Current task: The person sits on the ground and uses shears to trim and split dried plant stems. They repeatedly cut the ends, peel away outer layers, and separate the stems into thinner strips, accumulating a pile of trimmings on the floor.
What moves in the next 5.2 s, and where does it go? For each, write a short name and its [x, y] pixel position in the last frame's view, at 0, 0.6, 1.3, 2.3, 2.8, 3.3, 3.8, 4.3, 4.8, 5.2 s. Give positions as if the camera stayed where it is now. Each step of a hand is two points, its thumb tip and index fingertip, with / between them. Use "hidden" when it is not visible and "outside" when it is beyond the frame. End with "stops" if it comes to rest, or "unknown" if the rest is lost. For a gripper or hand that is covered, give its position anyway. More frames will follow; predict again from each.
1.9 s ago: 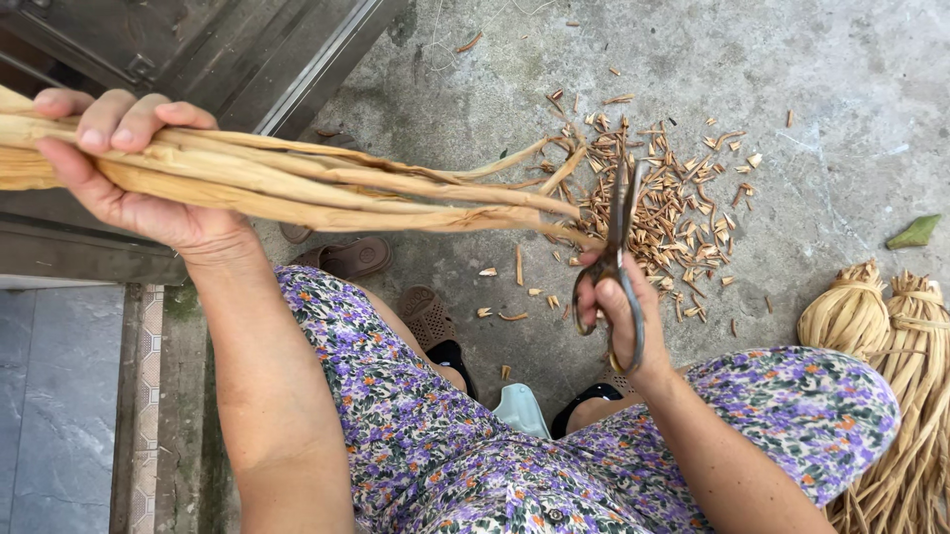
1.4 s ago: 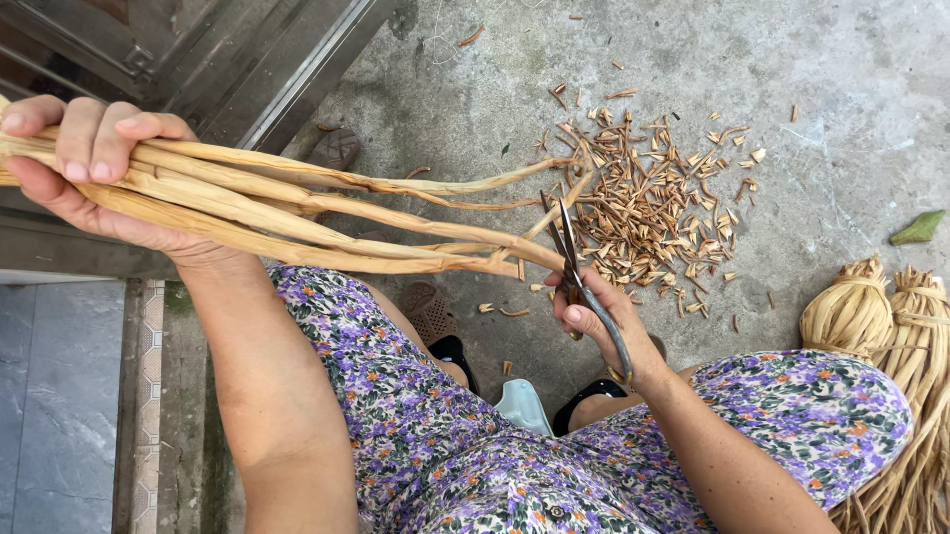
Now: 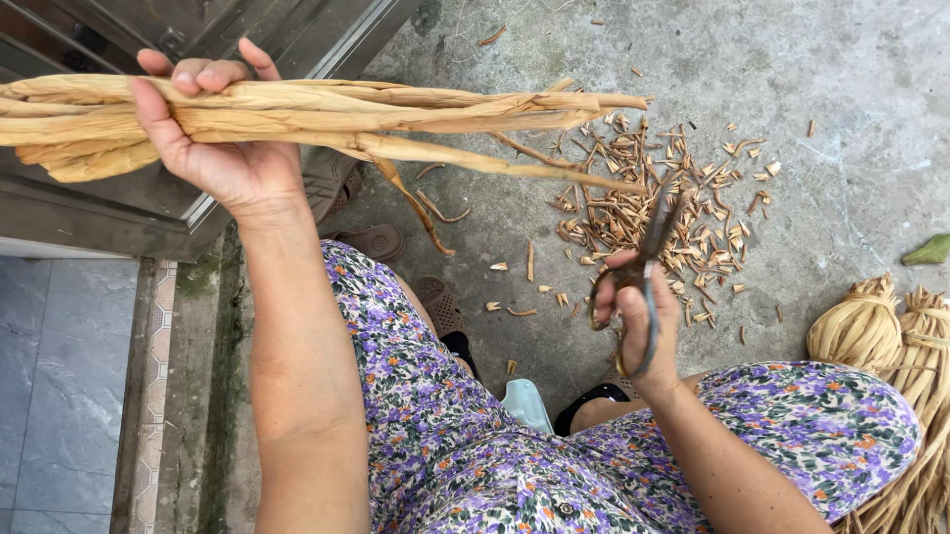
metal shears: [641, 274] [569, 277] [684, 237] [722, 222] [592, 253] [640, 211] [655, 212] [602, 213] [606, 189] [548, 238]
loose bunch of dried plant stems: [282, 116] [282, 137] [310, 116] [282, 119] [288, 95] [290, 105] [283, 94] [289, 90] [273, 97] [254, 106]
left hand: [134, 88]/[149, 69] [137, 93]/[187, 73] [310, 121]/[311, 78] [312, 136]/[311, 109] [343, 120]/[344, 84] [332, 127]/[332, 94] [262, 64]/[250, 39] [231, 64]/[220, 44] [230, 70]/[222, 54] [179, 88]/[172, 75]
right hand: [628, 287]/[610, 262] [574, 272]/[538, 275] [665, 251]/[661, 225] [713, 223]/[695, 214] [590, 273]/[571, 243] [622, 219]/[615, 205] [650, 218]/[627, 213] [588, 225]/[576, 212] [598, 183]/[584, 183] [548, 240]/[531, 231]

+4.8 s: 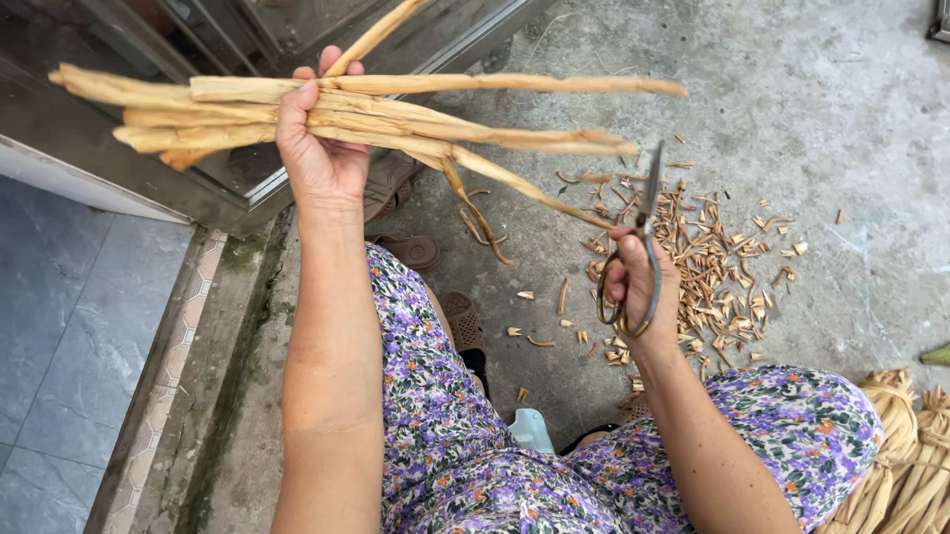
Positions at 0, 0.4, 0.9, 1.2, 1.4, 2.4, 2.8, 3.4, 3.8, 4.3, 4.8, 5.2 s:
metal shears: [640, 245] [576, 283] [587, 251] [527, 311] [507, 308] [563, 312] [560, 327] [567, 352] stops
loose bunch of dried plant stems: [341, 116] [321, 120] [326, 120] [330, 121] [336, 117] [363, 91] [505, 45] [644, 204] [643, 198] [637, 216] [608, 248] [562, 296]
single dried plant stem: hidden hidden hidden hidden hidden hidden hidden hidden hidden hidden [712, 220] [706, 255]
left hand: [310, 86]/[305, 72] [261, 96]/[257, 83] [282, 89]/[278, 78] [268, 89]/[276, 79] [277, 83]/[285, 74] [395, 69]/[395, 51] [525, 98]/[503, 53] [617, 252]/[627, 210] [641, 241]/[652, 187] [665, 254]/[659, 205] [639, 268]/[641, 246] [594, 262]/[572, 233]
right hand: [630, 238]/[616, 236] [574, 285]/[558, 274] [585, 247]/[567, 250] [525, 301]/[512, 312] [512, 295]/[491, 310] [542, 289]/[556, 302] [545, 304]/[558, 292] [655, 204]/[671, 172] [636, 195]/[647, 171] [661, 230]/[668, 204] [683, 249]/[694, 229] [690, 263]/[706, 252]

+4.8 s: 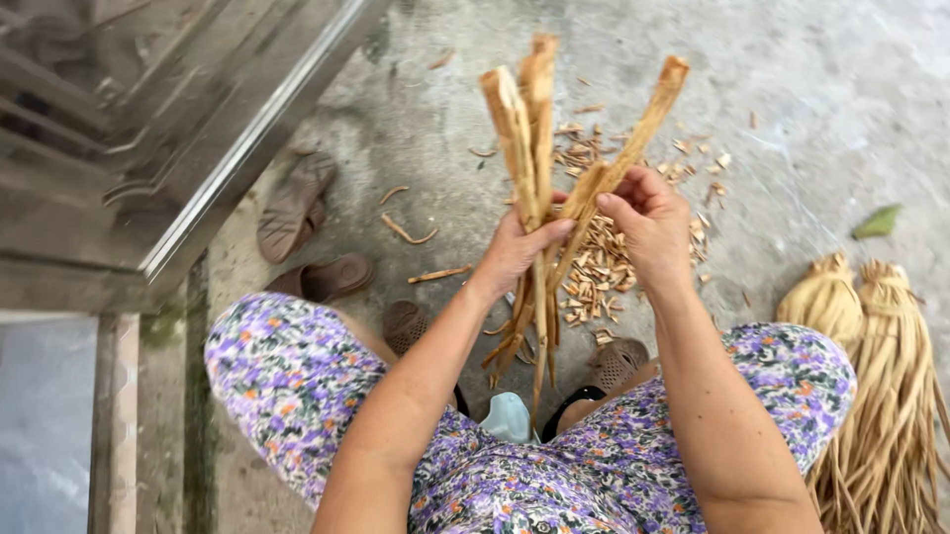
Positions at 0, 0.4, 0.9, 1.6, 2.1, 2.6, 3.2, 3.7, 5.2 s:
metal shears: [527, 325] [527, 325] [527, 325] [527, 325] [534, 333] [540, 340] [550, 325] [630, 314] [652, 242]
loose bunch of dried plant stems: [534, 215] [510, 271] stops
single dried plant stem: [623, 160] [626, 197] [568, 202] [527, 206] [376, 214] [430, 190] [465, 175] [463, 192] [476, 244]
left hand: [568, 226]/[566, 203] [530, 229]/[502, 206] [567, 202]/[560, 183] [532, 215]/[542, 194] [366, 120]/[385, 122] [453, 166]/[458, 148] [482, 167]/[488, 151] [505, 177]/[502, 155] [534, 211]/[521, 211]
right hand: [604, 197]/[610, 173] [613, 209]/[626, 194] [581, 237]/[589, 210] [651, 189]/[642, 192] [529, 332]/[531, 320] [532, 351]/[538, 339] [551, 326]/[556, 310] [634, 341]/[647, 299] [628, 266]/[639, 243]

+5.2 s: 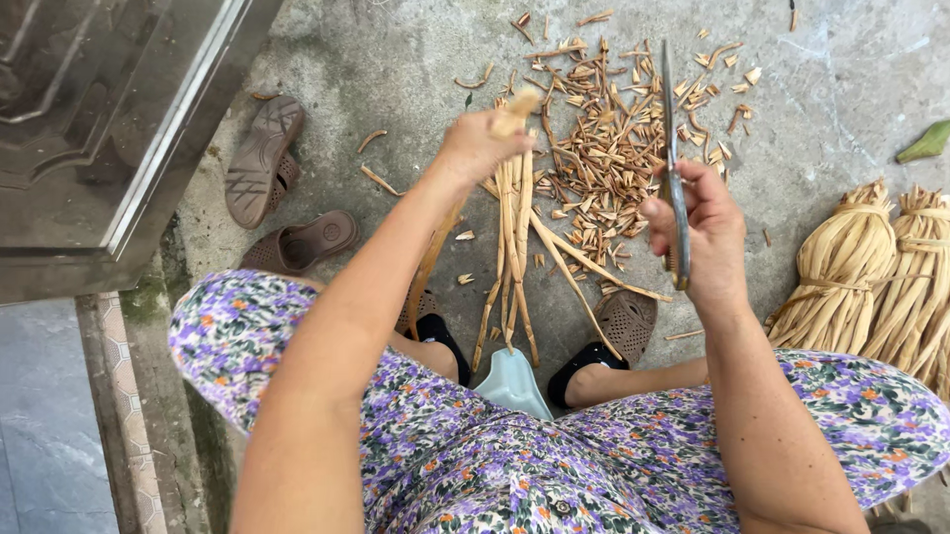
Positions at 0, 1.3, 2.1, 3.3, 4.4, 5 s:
metal shears: [672, 181] [724, 159] [698, 178] [798, 187] [799, 181] [662, 198]
loose bunch of dried plant stems: [515, 230] [537, 133] [489, 181] [462, 192] [505, 153] [552, 207]
single dried plant stem: [468, 185] hidden hidden hidden hidden [485, 173]
left hand: [532, 144]/[517, 144] [529, 161]/[518, 122] [467, 207]/[476, 145] [439, 214]/[465, 198] [501, 189]/[518, 162] [549, 158]/[519, 130]
right hand: [640, 206]/[652, 177] [657, 204]/[698, 152] [623, 235]/[667, 147] [664, 245]/[711, 151] [629, 202]/[676, 137] [618, 163]/[641, 156]

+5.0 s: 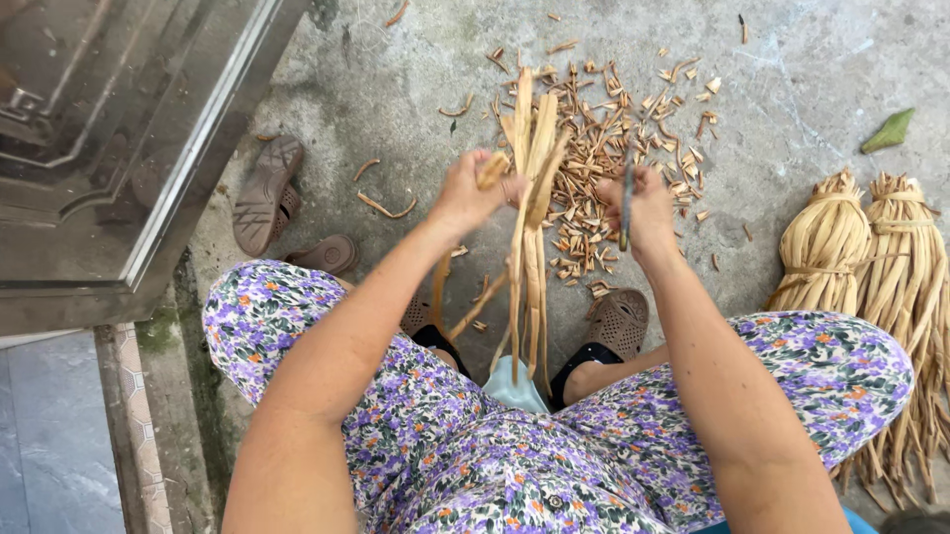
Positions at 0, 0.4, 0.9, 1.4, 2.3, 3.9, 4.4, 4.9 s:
metal shears: [625, 208] [590, 270] stops
loose bunch of dried plant stems: [527, 223] [526, 253] stops
single dried plant stem: [472, 200] [488, 185] [530, 199] [554, 170] [548, 165] [188, 225] [427, 170] [350, 111]
single dried plant stem: hidden [485, 203] [485, 203] [485, 203] [485, 203] [485, 203] [485, 203] [524, 220]
left hand: [529, 182]/[501, 159] [521, 187]/[523, 158] [564, 211]/[538, 152] [549, 186]/[537, 170] [545, 174]/[535, 156] unknown
right hand: [595, 183]/[617, 175] [584, 214]/[596, 191] [573, 184]/[583, 167] [572, 173]/[576, 161] [564, 166]/[566, 141] [875, 191]/[853, 172] [507, 139]/[490, 112] [507, 205]/[527, 179]

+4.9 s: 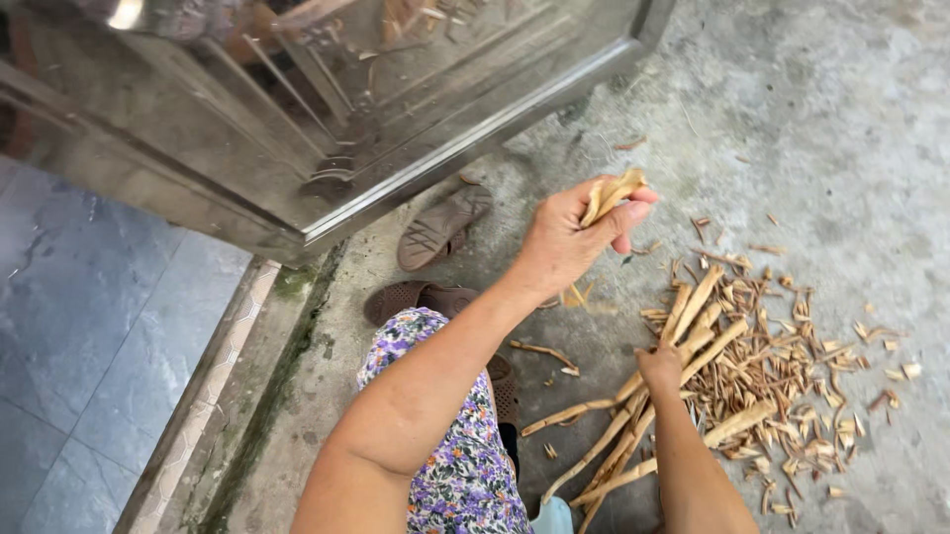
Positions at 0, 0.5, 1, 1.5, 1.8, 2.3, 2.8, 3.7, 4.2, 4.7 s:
single dried plant stem: [597, 215] [632, 210] [685, 306] [729, 355] [737, 359] [741, 364] [730, 346] [541, 223] [407, 204] [409, 184]
single dried plant stem: [653, 363] [705, 266] [792, 385] [899, 407] [904, 414] [898, 422] [916, 432] [839, 312] [712, 317] [528, 260]
left hand: [641, 210]/[651, 201] [690, 215]/[670, 197] [743, 327]/[755, 304] [775, 382]/[768, 351] [774, 378]/[773, 353] [781, 385]/[768, 363] [775, 377]/[783, 350] [516, 123]/[535, 131] [290, 80]/[303, 82] [336, 93]/[356, 96]
right hand: [631, 333]/[660, 321] [655, 351]/[669, 310] [783, 379]/[797, 346] [788, 378]/[809, 373] [797, 380]/[817, 373] [814, 359]/[818, 352] [787, 372]/[808, 352] outside unknown

